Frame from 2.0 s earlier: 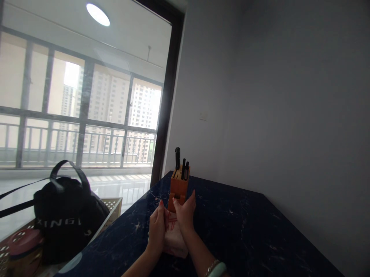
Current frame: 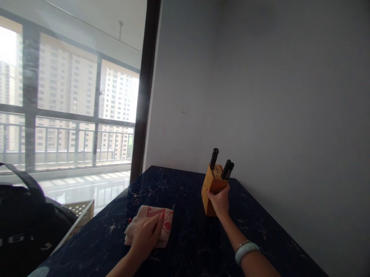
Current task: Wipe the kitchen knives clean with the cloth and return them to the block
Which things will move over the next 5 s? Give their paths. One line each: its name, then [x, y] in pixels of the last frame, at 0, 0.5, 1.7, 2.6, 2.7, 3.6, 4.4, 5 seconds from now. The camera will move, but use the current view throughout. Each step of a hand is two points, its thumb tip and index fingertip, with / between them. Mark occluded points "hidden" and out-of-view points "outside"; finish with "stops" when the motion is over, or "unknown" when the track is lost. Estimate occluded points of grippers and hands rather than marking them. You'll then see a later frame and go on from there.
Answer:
wooden knife block: [213, 189] [222, 190] stops
white cloth with red pattern: [152, 224] [152, 224] [229, 235] [227, 237] [227, 237] [227, 237] [225, 232] [222, 233]
black-handled cleaver: [214, 159] [222, 160] [222, 160] [222, 160] [222, 158] [193, 216] [179, 222] [182, 221]
left hand: [164, 218]/[162, 231] [164, 217]/[162, 230] [168, 223]/[163, 234] [168, 222]/[162, 235] [169, 222]/[162, 235] [179, 221]/[201, 241] [178, 233]/[182, 233] [172, 219]/[176, 237]
right hand: [210, 189]/[227, 182] [225, 191]/[243, 188] [241, 212]/[246, 213] [221, 156]/[225, 159] [223, 152]/[225, 155] [189, 238]/[184, 221] [218, 241]/[212, 232] [232, 225]/[231, 226]

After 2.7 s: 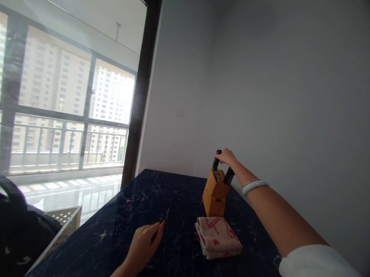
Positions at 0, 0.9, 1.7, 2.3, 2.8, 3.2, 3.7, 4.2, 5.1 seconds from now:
white cloth with red pattern: [218, 236] [218, 236] [219, 234] [216, 236] [216, 231] [213, 227] [214, 227] [215, 226] [211, 235]
black-handled cleaver: [216, 162] [190, 220] [174, 226] [177, 225] [182, 243] [185, 249] [185, 246] [186, 245] [184, 232]
left hand: [164, 226]/[157, 240] [175, 225]/[196, 245] [173, 238]/[177, 238] [168, 224]/[170, 242] [173, 237]/[171, 255] [179, 251]/[176, 261] [179, 259]/[176, 262] [180, 259]/[178, 258] [178, 247]/[175, 251]
right hand: [217, 156]/[220, 160] [186, 241]/[182, 224] [212, 244]/[207, 235] [225, 228]/[224, 228] [214, 227]/[214, 228] [201, 236]/[196, 234] [200, 233]/[199, 220] [201, 231]/[199, 222] [196, 245]/[189, 233]

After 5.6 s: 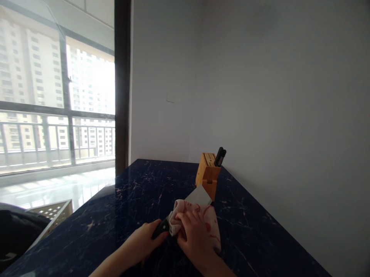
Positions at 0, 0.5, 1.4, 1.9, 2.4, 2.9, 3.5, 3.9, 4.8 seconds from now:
white cloth with red pattern: [197, 219] [195, 214] [199, 214] [200, 215] [206, 217] [199, 214] [199, 213] [207, 220] [204, 220]
black-handled cleaver: [173, 220] [174, 225] [177, 227] [177, 226] [178, 222] [177, 225] [177, 226] [180, 222] [179, 221]
right hand: [184, 230]/[176, 217] [184, 223]/[176, 214] [188, 222]/[179, 212] [188, 221]/[181, 214] [193, 222]/[188, 214] [188, 220]/[182, 211] [187, 218]/[181, 210] [198, 221]/[192, 211] [195, 226]/[192, 222]

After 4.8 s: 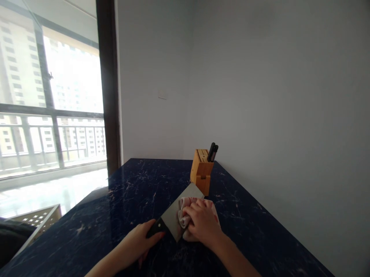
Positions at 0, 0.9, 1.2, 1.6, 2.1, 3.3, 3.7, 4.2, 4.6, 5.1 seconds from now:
white cloth with red pattern: [197, 215] [198, 217] [199, 219] [202, 217] [199, 212] [206, 222] [205, 223] [201, 223] [196, 214] [204, 224]
left hand: [164, 232]/[161, 235] [163, 232]/[160, 234] [163, 233]/[161, 234] [162, 233]/[161, 234] [162, 233]/[161, 232] [162, 232]/[161, 226] stops
right hand: [189, 221]/[186, 218] [188, 226]/[186, 227] [191, 221]/[189, 220] [195, 213]/[187, 205] [188, 211]/[184, 202] [211, 192]/[208, 182] [206, 199]/[202, 191] [203, 199]/[199, 191] [191, 207]/[186, 197] [208, 194]/[207, 186]

